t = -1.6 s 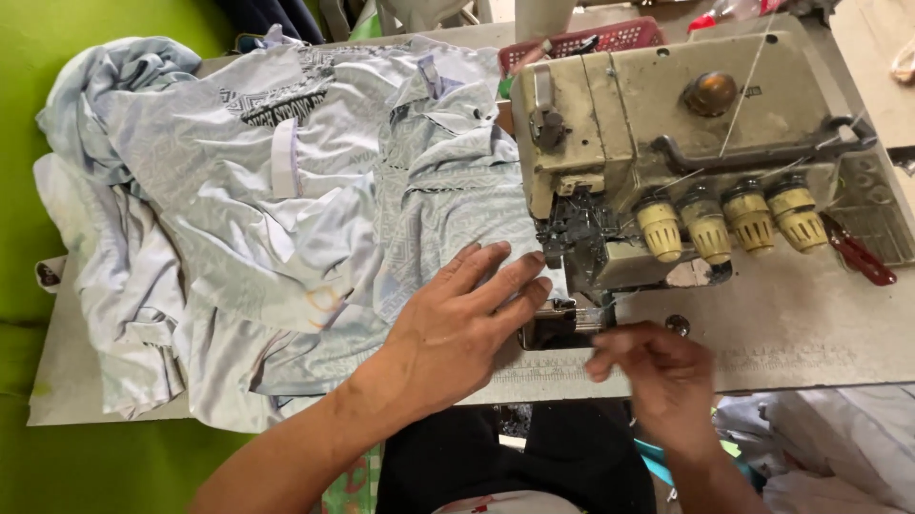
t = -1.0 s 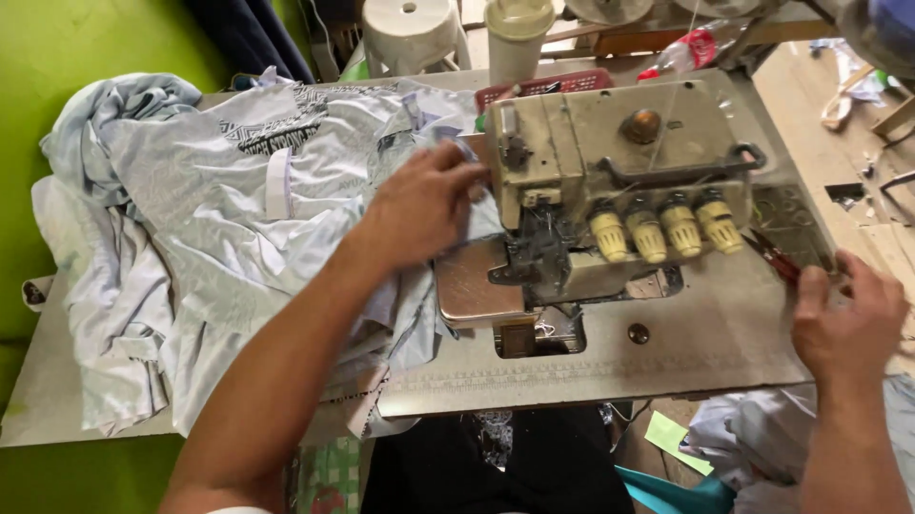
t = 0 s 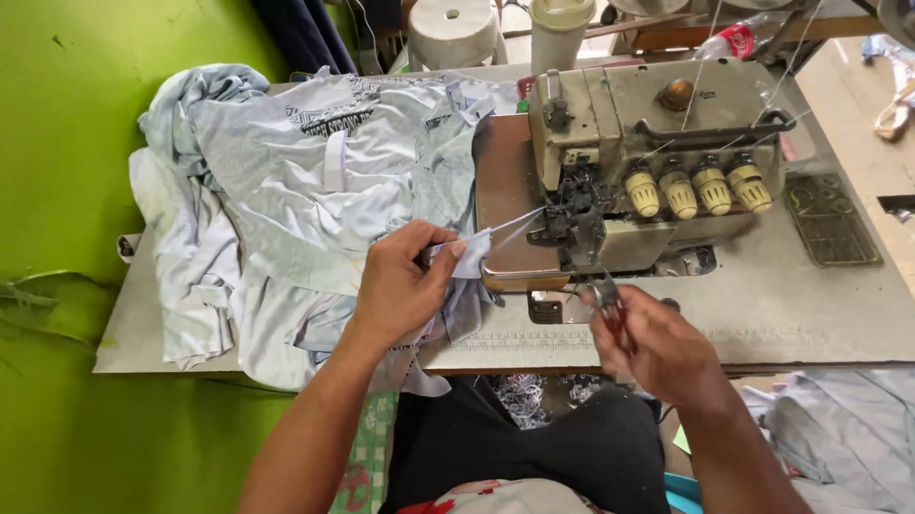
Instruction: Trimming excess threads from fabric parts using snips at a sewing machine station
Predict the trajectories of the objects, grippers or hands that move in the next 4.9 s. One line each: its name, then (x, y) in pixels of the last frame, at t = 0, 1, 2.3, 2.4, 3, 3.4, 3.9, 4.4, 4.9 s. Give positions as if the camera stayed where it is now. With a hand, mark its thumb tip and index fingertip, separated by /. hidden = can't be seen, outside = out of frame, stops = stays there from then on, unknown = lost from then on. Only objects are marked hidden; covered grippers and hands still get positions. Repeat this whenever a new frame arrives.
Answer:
red-handled thread snips: (610, 307) (522, 245) (437, 437) (405, 450) (372, 470) (367, 458) (396, 425) (459, 450) (529, 430)
pale patterned fabric piece: (455, 278) (444, 284) (366, 427) (341, 463) outside outside (315, 509) outside (430, 459)
pale patterned fabric piece: hidden hidden (429, 292) (438, 311) (442, 340) stops
left hand: (459, 248)/(455, 248) (484, 261)/(485, 265) (361, 399)/(367, 397) (351, 424)/(359, 421) (341, 461)/(344, 467) (350, 464)/(349, 478) (325, 444)/(330, 451) (281, 455)/(288, 452) (402, 412)/(415, 402)
right hand: (629, 324)/(591, 302) (524, 260)/(536, 253) (458, 416)/(433, 449) (426, 429)/(406, 465) (392, 442)/(374, 481) (392, 446)/(386, 482) (420, 410)/(416, 442) (488, 406)/(469, 438) (524, 428)/(539, 426)

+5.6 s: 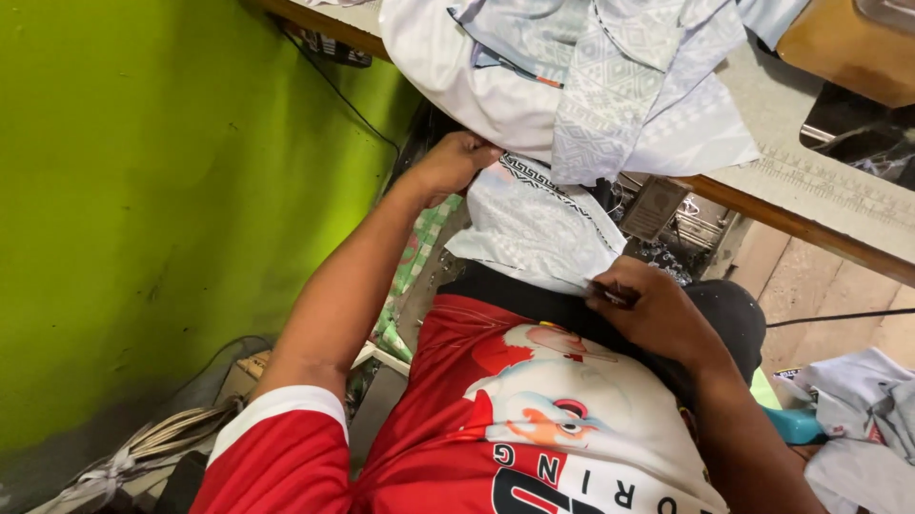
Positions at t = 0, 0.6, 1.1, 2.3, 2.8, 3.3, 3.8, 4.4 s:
red-handled thread snips: (615, 294) (652, 289) (691, 233) (549, 180) (639, 212) (702, 223) (856, 318) (696, 247)
pale patterned fabric piece: (536, 228) (567, 290) (567, 290) (567, 290) (567, 290) (567, 290) (567, 290) hidden
pale patterned fabric piece: (636, 121) (636, 121) (644, 123) (485, 248) (501, 216) (579, 252) (620, 279) (541, 283)
left hand: (507, 150)/(511, 152) (576, 145)/(559, 137) (612, 51)/(621, 47) (534, 182)/(536, 188) (507, 163)/(521, 153) (584, 250)/(605, 211) (554, 278)/(556, 272) (486, 198)/(507, 164)
right hand: (592, 304)/(587, 290) (643, 299)/(617, 295) (738, 211)/(645, 211) (574, 175)/(542, 213) (593, 245)/(600, 197) (616, 240)/(623, 208) (777, 265)/(745, 246) (665, 234)/(667, 220)

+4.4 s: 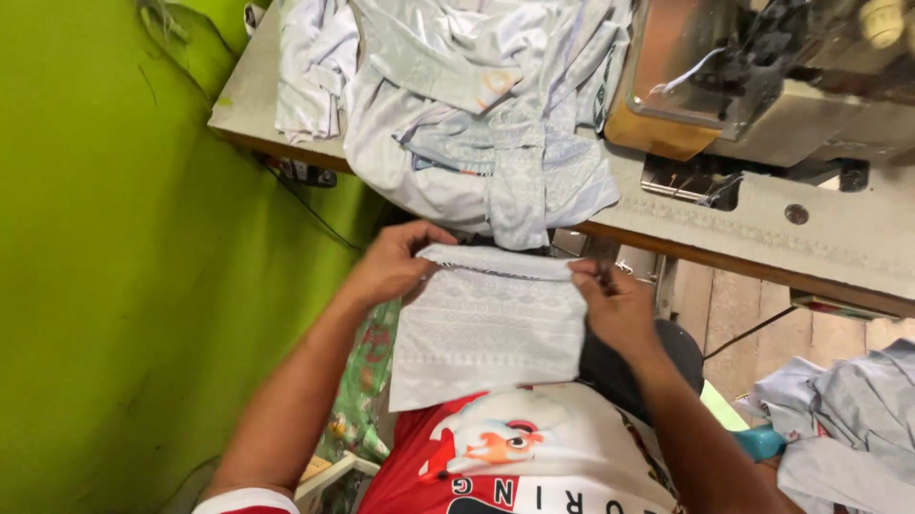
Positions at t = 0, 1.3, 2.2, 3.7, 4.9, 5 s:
red-handled thread snips: (603, 277) (466, 242) (432, 247) (473, 233) (588, 286) (583, 281)
pale patterned fabric piece: (550, 193) (431, 277) (409, 287) (448, 265) (487, 299) (487, 299)
pale patterned fabric piece: hidden (533, 161) (516, 173) stops
left hand: (438, 264)/(450, 237) (425, 222)/(430, 226) (413, 239)/(417, 252) (416, 235)/(436, 203) (464, 229)/(464, 229) (465, 178)/(457, 174)
right hand: (579, 272)/(577, 262) (485, 233)/(458, 259) (442, 240)/(432, 272) (429, 257)/(453, 225) (570, 282)/(576, 273) (587, 282)/(582, 277)

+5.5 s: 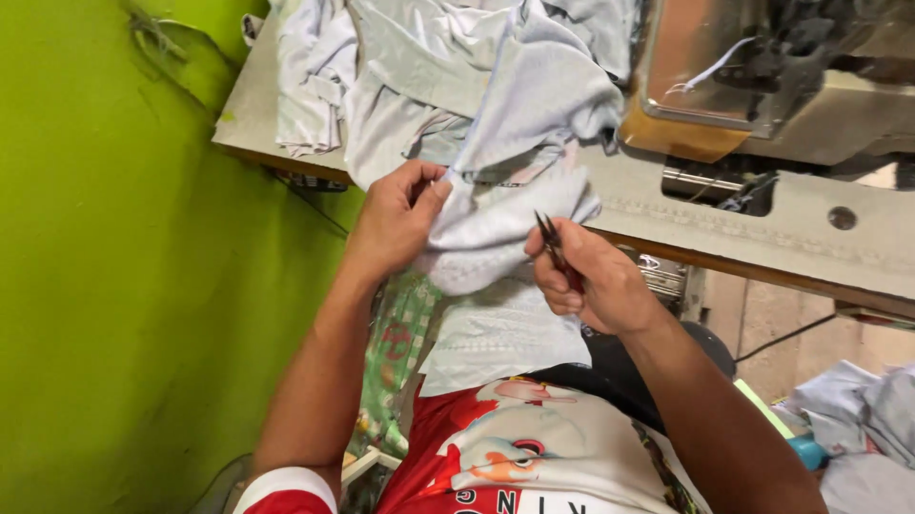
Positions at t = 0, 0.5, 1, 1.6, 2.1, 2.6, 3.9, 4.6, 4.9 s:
red-handled thread snips: (556, 251) (451, 269) (434, 267) (450, 254) (504, 260) (719, 326) (606, 278) (508, 258) (431, 273)
pale patterned fabric piece: (500, 236) (379, 313) (392, 316) (402, 318) (436, 321) (510, 343) (468, 354) stops
pale patterned fabric piece: (543, 100) (517, 189) (512, 193) (517, 191) (517, 191) (517, 191) (528, 186) (456, 288) (377, 308)
pale patterned fabric piece: hidden hidden hidden hidden hidden hidden hidden (514, 150) (505, 190)
left hand: (445, 182)/(449, 181) (414, 252)/(419, 253) (413, 267)/(416, 269) (407, 254)/(413, 250) (472, 303)/(466, 236) (398, 292)/(419, 275) (468, 137)/(465, 126) (410, 222)/(411, 217) (398, 258)/(399, 255)
right hand: (568, 229)/(528, 243) (455, 249)/(438, 281) (446, 258)/(439, 293) (449, 263)/(437, 270) (470, 277)/(466, 264) (663, 306)/(666, 305) (588, 271)/(593, 268) (525, 252)/(494, 272) (443, 262)/(426, 291)

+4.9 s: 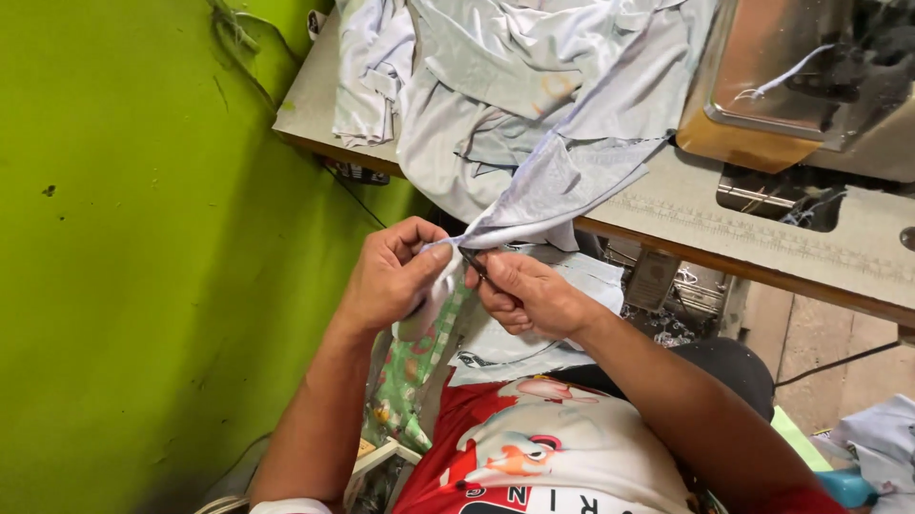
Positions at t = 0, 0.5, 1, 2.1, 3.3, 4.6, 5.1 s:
red-handled thread snips: (479, 267) (476, 266) (480, 270) (592, 272) hidden (510, 269) (520, 280)
pale patterned fabric piece: (426, 297) (452, 323) (458, 327) (549, 318) (520, 369) stops
pale patterned fabric piece: (560, 188) (562, 190) (565, 198) (573, 191) (573, 191) (474, 299) (473, 309)
left hand: (449, 250)/(450, 247) (459, 260)/(460, 258) (462, 267)/(467, 265) (521, 313)/(527, 306) (521, 226)/(515, 220) (490, 260)/(490, 263) (492, 267)/(493, 273)
right hand: (492, 257)/(472, 284) (485, 250)/(492, 306) (489, 258)/(492, 309) (549, 265)/(546, 258) (672, 283)/(649, 282) (522, 259)/(503, 297) (523, 264)/(506, 290)

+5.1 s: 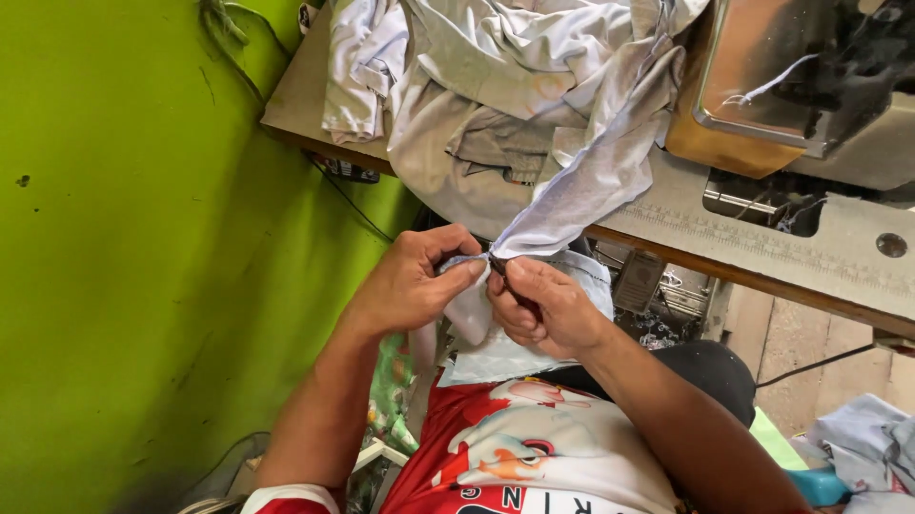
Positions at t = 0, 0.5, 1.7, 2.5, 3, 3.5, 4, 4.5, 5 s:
red-handled thread snips: (508, 278) (495, 267) (692, 259) (665, 289) (649, 291) (614, 289) (497, 290) (482, 287) (486, 282)
pale patterned fabric piece: (460, 307) (458, 312) (578, 330) (537, 351) (516, 337) stops
pale patterned fabric piece: (586, 193) (587, 194) (590, 188) (590, 188) (590, 188) (577, 185) (457, 308) (459, 318) (463, 321)
left hand: (480, 266)/(481, 271) (477, 275)/(479, 281) (496, 264)/(504, 263) (480, 270)/(491, 256) (570, 185)/(558, 173) (525, 189)/(528, 186) (452, 274)/(457, 266) (456, 279)/(461, 278) (462, 281)/(467, 283)
right hand: (511, 263)/(494, 289) (506, 265)/(497, 291) (668, 260)/(632, 233) (650, 281)/(643, 289) (639, 283)/(618, 280) (634, 274)/(584, 278) (503, 277)/(481, 298) (491, 282)/(473, 302) (494, 285)/(482, 306)

